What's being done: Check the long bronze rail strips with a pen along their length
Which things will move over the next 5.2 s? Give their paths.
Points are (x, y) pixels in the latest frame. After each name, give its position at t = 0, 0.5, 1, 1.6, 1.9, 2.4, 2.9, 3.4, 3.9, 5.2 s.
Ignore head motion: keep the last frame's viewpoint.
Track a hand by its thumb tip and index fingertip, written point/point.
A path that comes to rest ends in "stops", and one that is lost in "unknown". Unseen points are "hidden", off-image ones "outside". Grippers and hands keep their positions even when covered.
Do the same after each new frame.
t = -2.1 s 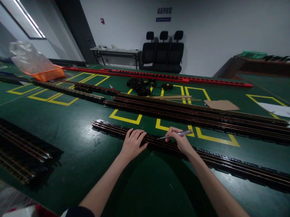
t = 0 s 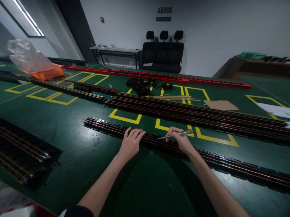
long black strip with bronze rails: (187, 151) (187, 151) (187, 151) (180, 149) (176, 147) (172, 146) (172, 146) (172, 146) (169, 145) (167, 145)
left hand: (137, 139)/(145, 133) (146, 143)/(145, 133) (145, 141)/(145, 132) (140, 139)/(145, 132) (138, 138)/(144, 131) (136, 138)/(143, 131) (136, 138)/(143, 132) (136, 138)/(144, 132) (135, 138)/(143, 132) (143, 140)/(144, 132)

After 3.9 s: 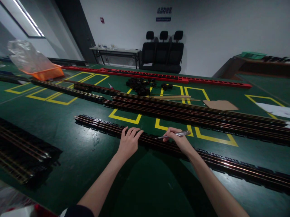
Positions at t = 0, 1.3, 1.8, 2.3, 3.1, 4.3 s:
long black strip with bronze rails: (168, 145) (167, 144) (164, 143) (159, 142) stops
left hand: (135, 138)/(143, 132) (143, 140)/(144, 132) (138, 138)/(144, 131) (136, 137)/(142, 131) (135, 138)/(143, 132) (143, 142)/(143, 131)

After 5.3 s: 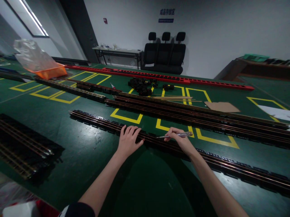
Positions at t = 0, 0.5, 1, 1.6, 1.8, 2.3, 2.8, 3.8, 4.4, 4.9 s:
long black strip with bronze rails: (157, 141) (154, 140) (152, 140) (152, 139) (152, 139) (146, 137) (146, 137) (142, 135) (140, 135) (139, 134)
left hand: (142, 138)/(141, 130) (138, 136)/(139, 128) (137, 135)/(139, 128) (137, 135)/(140, 128) (136, 135)/(140, 128) (134, 136)/(141, 129) (143, 140)/(144, 131) (138, 136)/(144, 130) (136, 136)/(142, 129) (136, 136)/(142, 129)

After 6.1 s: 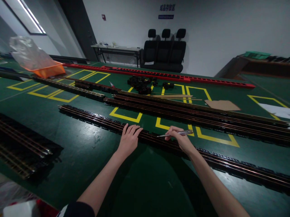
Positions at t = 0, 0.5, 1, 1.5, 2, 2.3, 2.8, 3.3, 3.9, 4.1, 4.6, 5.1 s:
long black strip with bronze rails: (139, 133) (139, 133) (137, 133) (135, 132) (132, 131) (130, 130) (130, 130) (130, 130) (127, 129) (127, 129) (125, 128) (123, 128)
left hand: (135, 135)/(143, 129) (146, 140)/(145, 129) (145, 138)/(145, 130) (141, 136)/(145, 129) (138, 135)/(144, 129) (137, 134)/(143, 129) (136, 136)/(144, 130) (147, 140)/(144, 130) (145, 137)/(145, 128) (144, 137)/(145, 129) (142, 136)/(145, 128) (139, 135)/(144, 129)

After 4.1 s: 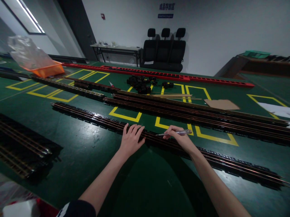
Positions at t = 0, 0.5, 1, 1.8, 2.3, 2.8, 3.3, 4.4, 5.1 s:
long black strip with bronze rails: (126, 128) (124, 128) (122, 127) (120, 126) (120, 126) (120, 126) (119, 126) (113, 124) (112, 124)
left hand: (143, 136)/(144, 128) (141, 135)/(144, 128) (138, 134)/(143, 128) (136, 134)/(142, 128) (136, 136)/(143, 129) (145, 139)/(142, 129) (144, 137)/(144, 129) (136, 134)/(143, 128) (135, 135)/(144, 130)

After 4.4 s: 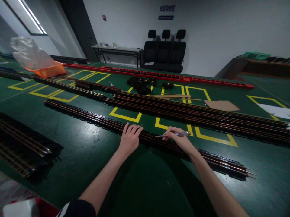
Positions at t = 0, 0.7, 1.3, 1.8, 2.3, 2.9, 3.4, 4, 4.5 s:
long black strip with bronze rails: (113, 124) (112, 124) (112, 124) (112, 123) (108, 123) (105, 122) stops
left hand: (136, 135)/(143, 129) (135, 135)/(144, 130) (145, 141)/(145, 130) (145, 139)/(145, 130) (139, 136)/(144, 129) (136, 135)/(143, 129) (136, 135)/(143, 130) (143, 140)/(145, 130) (145, 139)/(145, 130)

